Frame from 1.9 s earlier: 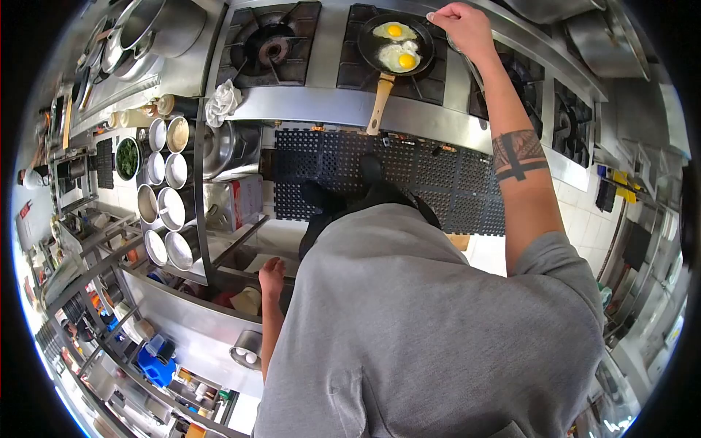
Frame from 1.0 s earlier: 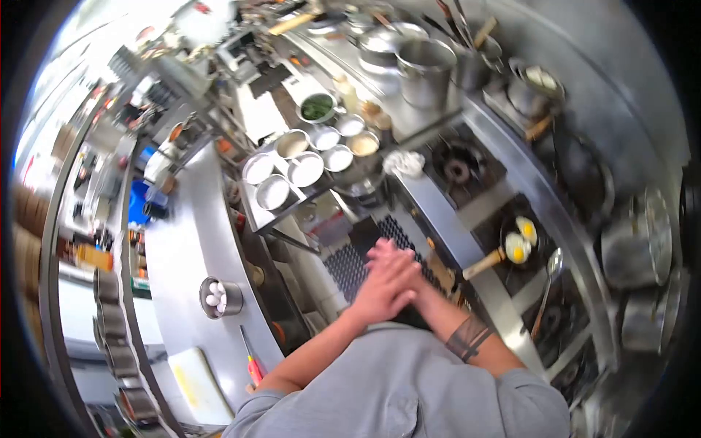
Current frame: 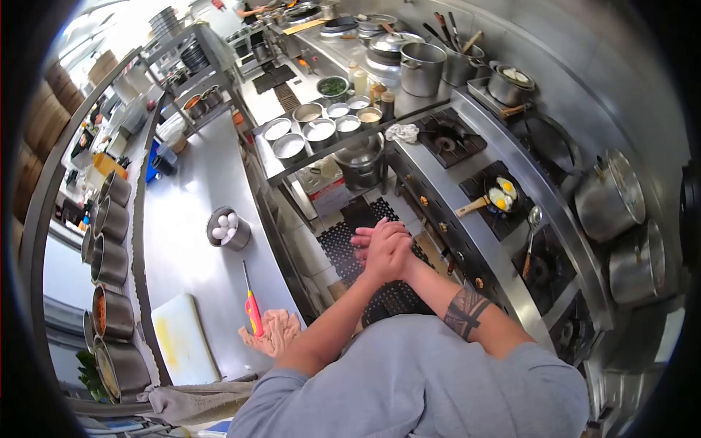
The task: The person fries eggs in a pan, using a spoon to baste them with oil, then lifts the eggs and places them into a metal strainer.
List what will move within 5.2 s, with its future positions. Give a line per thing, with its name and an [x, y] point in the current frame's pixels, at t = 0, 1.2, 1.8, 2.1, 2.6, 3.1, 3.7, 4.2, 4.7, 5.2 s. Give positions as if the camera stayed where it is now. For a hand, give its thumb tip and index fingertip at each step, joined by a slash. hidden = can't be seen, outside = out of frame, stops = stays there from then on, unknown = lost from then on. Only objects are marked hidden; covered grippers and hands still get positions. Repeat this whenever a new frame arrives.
long metal spoon with wooden handle: [530, 241] [530, 241] [531, 236] [537, 234] [499, 202] [495, 198] [496, 191] [508, 195] [494, 193] [503, 191]
left hand: [402, 231]/[401, 220] [471, 219]/[487, 223] [393, 323]/[388, 318] [391, 287]/[392, 282] [380, 217]/[381, 218] [362, 194]/[361, 195] [371, 189]/[369, 191] [372, 198]/[371, 200] [366, 195]/[367, 196] [369, 191]/[372, 192]
right hand: [381, 226]/[359, 232] [477, 254]/[469, 235] [531, 261]/[539, 261] [533, 259]/[534, 260] [498, 210]/[496, 218] [487, 204]/[488, 211] [490, 195]/[486, 200] [498, 201]/[500, 209] [486, 197]/[487, 204] [495, 196]/[491, 200]

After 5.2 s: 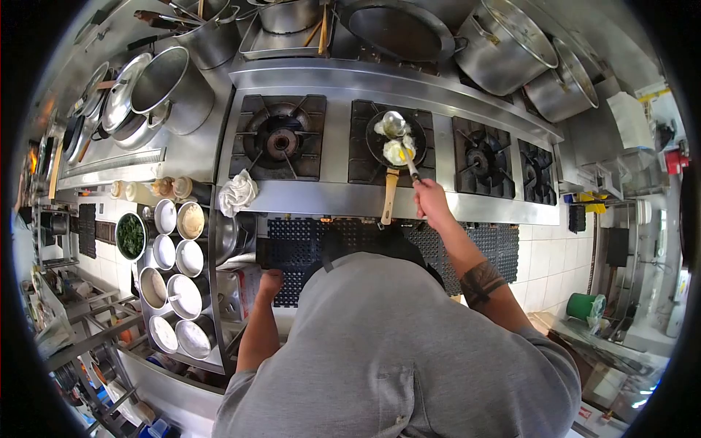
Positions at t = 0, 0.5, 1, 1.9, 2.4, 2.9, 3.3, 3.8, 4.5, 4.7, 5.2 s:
long metal spoon with wooden handle: [404, 150] [395, 161] [401, 158] [416, 149] [400, 161] [397, 168] [433, 166] [401, 158] [422, 173] [427, 168] [401, 159]
right hand: [415, 181]/[414, 187] [413, 189]/[414, 192] [415, 189]/[417, 190] [425, 181]/[428, 184] [415, 191]/[419, 190] [413, 200]/[414, 210] [445, 208]/[450, 203] [414, 193]/[416, 192] [435, 211]/[437, 211] [440, 210]/[446, 205] [415, 193]/[418, 192]

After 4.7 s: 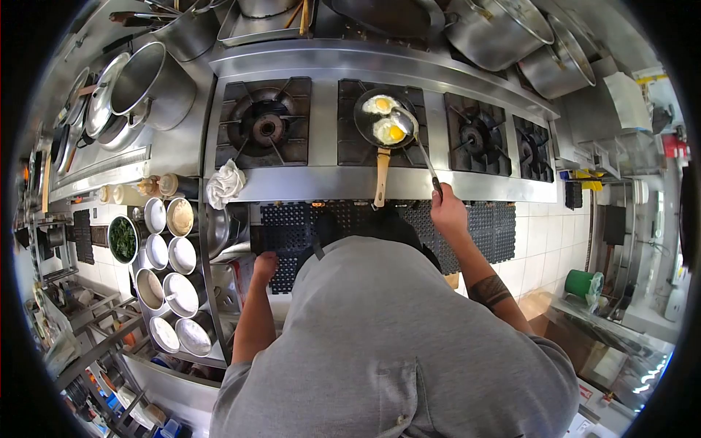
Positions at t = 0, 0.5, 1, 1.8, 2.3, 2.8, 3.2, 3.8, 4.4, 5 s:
long metal spoon with wooden handle: [419, 148] [392, 139] [405, 151] [395, 138] [396, 153] [416, 142] [389, 141] [434, 146] [394, 138] [428, 146]
right hand: [435, 191]/[440, 185] [408, 173]/[411, 172] [424, 187]/[423, 192] [410, 171]/[414, 169] [420, 183]/[416, 190] [432, 179]/[436, 176] [408, 171]/[412, 171] [449, 182]/[453, 177] [412, 168]/[415, 169] [445, 181]/[450, 175]

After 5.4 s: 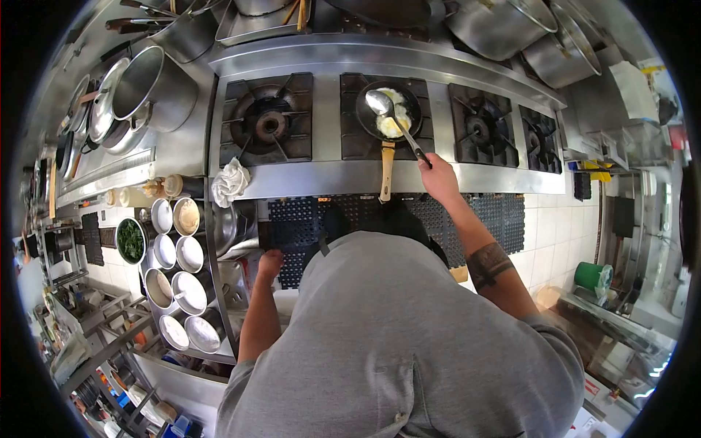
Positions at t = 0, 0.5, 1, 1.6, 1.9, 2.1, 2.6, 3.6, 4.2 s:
long metal spoon with wooden handle: [401, 128] [404, 145] [411, 131] [411, 143] [428, 134] [404, 130] [402, 145] [398, 146] [403, 130]
left hand: [280, 252]/[281, 251] [284, 265]/[284, 267] [281, 249]/[283, 247] [286, 267]/[284, 266] [283, 251]/[284, 250] [282, 249]/[283, 246] [285, 267]/[283, 267] [285, 266]/[285, 266] [280, 248]/[283, 249]
right hand: [423, 158]/[425, 157] [432, 174]/[427, 180] [433, 162]/[436, 160] [437, 176]/[435, 179] [447, 168]/[451, 165] [426, 160]/[430, 159] [430, 174]/[424, 181] [427, 173]/[422, 180] [426, 160]/[430, 158]

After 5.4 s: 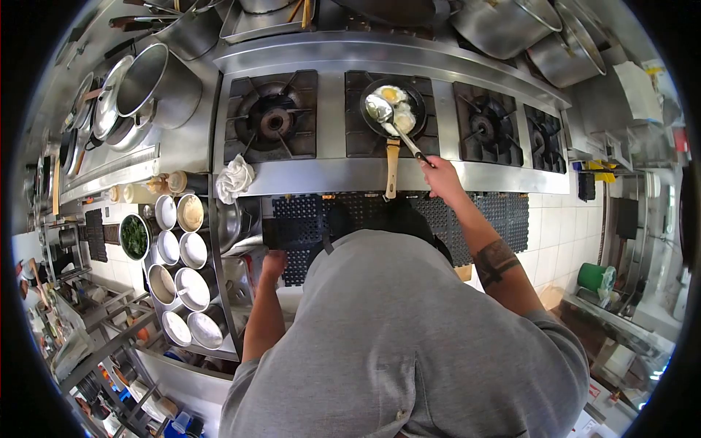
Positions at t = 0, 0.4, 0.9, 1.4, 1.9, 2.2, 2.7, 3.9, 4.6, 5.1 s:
long metal spoon with wooden handle: [400, 132] [436, 138] [407, 128] [408, 134] [421, 121] [406, 130] [414, 126] [409, 129] stops
left hand: [286, 254]/[286, 254] [288, 262]/[288, 264] [286, 250]/[286, 252] [290, 262]/[288, 261] [288, 256]/[287, 255] [290, 261]/[288, 261] [287, 250]/[289, 252] [292, 252]/[292, 252] [377, 191]/[372, 185] [377, 191]/[369, 185]
right hand: [424, 160]/[425, 165] [459, 169]/[459, 168] [429, 157]/[433, 154] [433, 158]/[428, 166] [441, 150]/[446, 149] [428, 159]/[431, 159] [436, 152]/[434, 159] [433, 155]/[429, 161] [437, 158]/[438, 159] [435, 154]/[435, 156]

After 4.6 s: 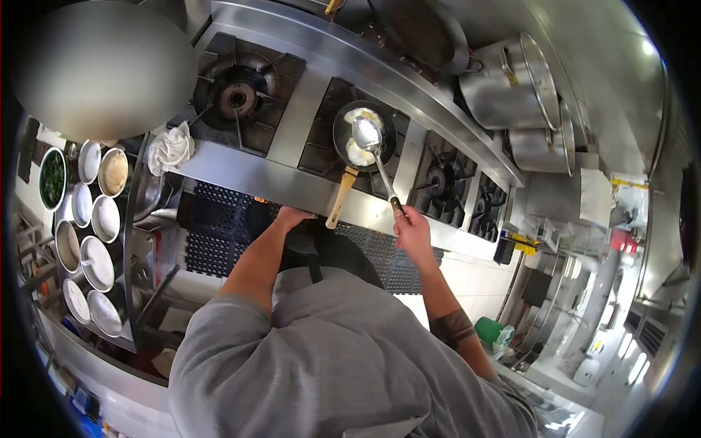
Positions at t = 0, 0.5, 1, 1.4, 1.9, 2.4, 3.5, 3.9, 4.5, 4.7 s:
long metal spoon with wooden handle: [380, 166] [378, 162] [374, 160] [364, 168] [391, 156] [374, 162] [388, 161] [367, 168] [398, 155] [400, 152]
left hand: [315, 212]/[311, 203] [313, 210]/[306, 200] [312, 208]/[306, 199] [309, 211]/[301, 205] [232, 245]/[229, 241] [219, 244]/[218, 237] [211, 242]/[209, 244] stops
right hand: [397, 208]/[395, 208] [395, 204]/[392, 204] [390, 198]/[388, 199] [382, 205]/[376, 208] [396, 194]/[397, 193] [383, 202]/[385, 201] [395, 202]/[397, 201] [375, 207]/[374, 210] [401, 194]/[403, 195] [404, 196]/[408, 193]

